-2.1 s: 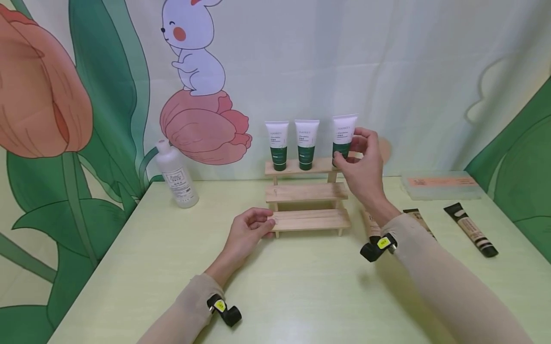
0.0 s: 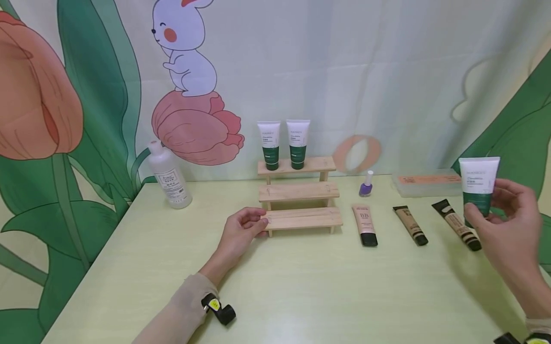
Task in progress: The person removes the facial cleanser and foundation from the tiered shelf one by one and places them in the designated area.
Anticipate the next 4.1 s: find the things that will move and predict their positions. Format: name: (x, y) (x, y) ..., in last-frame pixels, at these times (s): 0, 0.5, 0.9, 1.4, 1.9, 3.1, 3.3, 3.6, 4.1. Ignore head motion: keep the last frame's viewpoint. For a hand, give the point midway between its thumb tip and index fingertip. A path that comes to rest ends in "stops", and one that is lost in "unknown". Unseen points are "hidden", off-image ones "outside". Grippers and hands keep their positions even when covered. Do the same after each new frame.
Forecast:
white and green facial cleanser tube: (478, 189) (489, 215) (505, 243) (512, 278) (509, 292) (512, 292) (511, 291) (507, 293) (507, 293)
right hand: (465, 191) (475, 213) (488, 236) (499, 267) (493, 278) (496, 273) (502, 270) (497, 256) (464, 228)

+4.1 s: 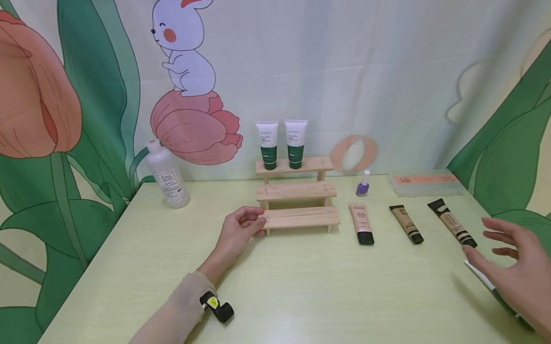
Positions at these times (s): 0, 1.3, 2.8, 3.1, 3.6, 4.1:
white and green facial cleanser tube: (295, 144) (295, 144) (296, 144) (300, 143) (322, 136) (352, 132)
right hand: (458, 226) (326, 155) (294, 147) (297, 146) (316, 139) (344, 134)

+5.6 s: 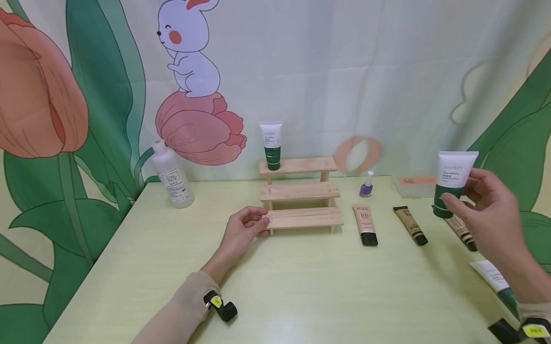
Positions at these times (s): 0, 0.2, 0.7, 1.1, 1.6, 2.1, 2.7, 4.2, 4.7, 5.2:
white and green facial cleanser tube: (451, 183) (457, 199) (461, 237) (454, 264) (448, 275) (446, 278) (448, 280) hidden hidden (453, 280)
right hand: (434, 184) (439, 198) (442, 232) (435, 252) (432, 262) (433, 262) (437, 263) (345, 165) (307, 149) (289, 144)

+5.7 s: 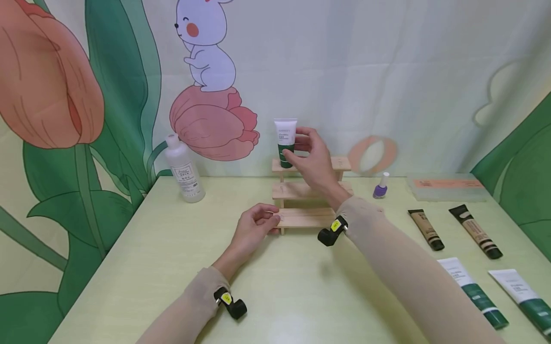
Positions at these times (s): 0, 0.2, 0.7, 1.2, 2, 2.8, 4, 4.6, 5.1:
white and green facial cleanser tube: (286, 143) (286, 143) (287, 144) (299, 140) (334, 140) (370, 149) (415, 175) (415, 223) (409, 248)
right hand: (288, 144) (286, 144) (287, 145) (298, 142) (330, 143) (362, 151) (403, 175) (404, 220) (399, 239)

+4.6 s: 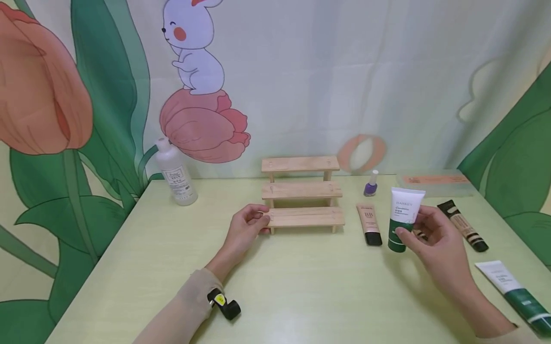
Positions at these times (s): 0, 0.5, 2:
white and green facial cleanser tube: (403, 219) (398, 244) (388, 282)
right hand: (393, 216) (388, 236) (377, 264)

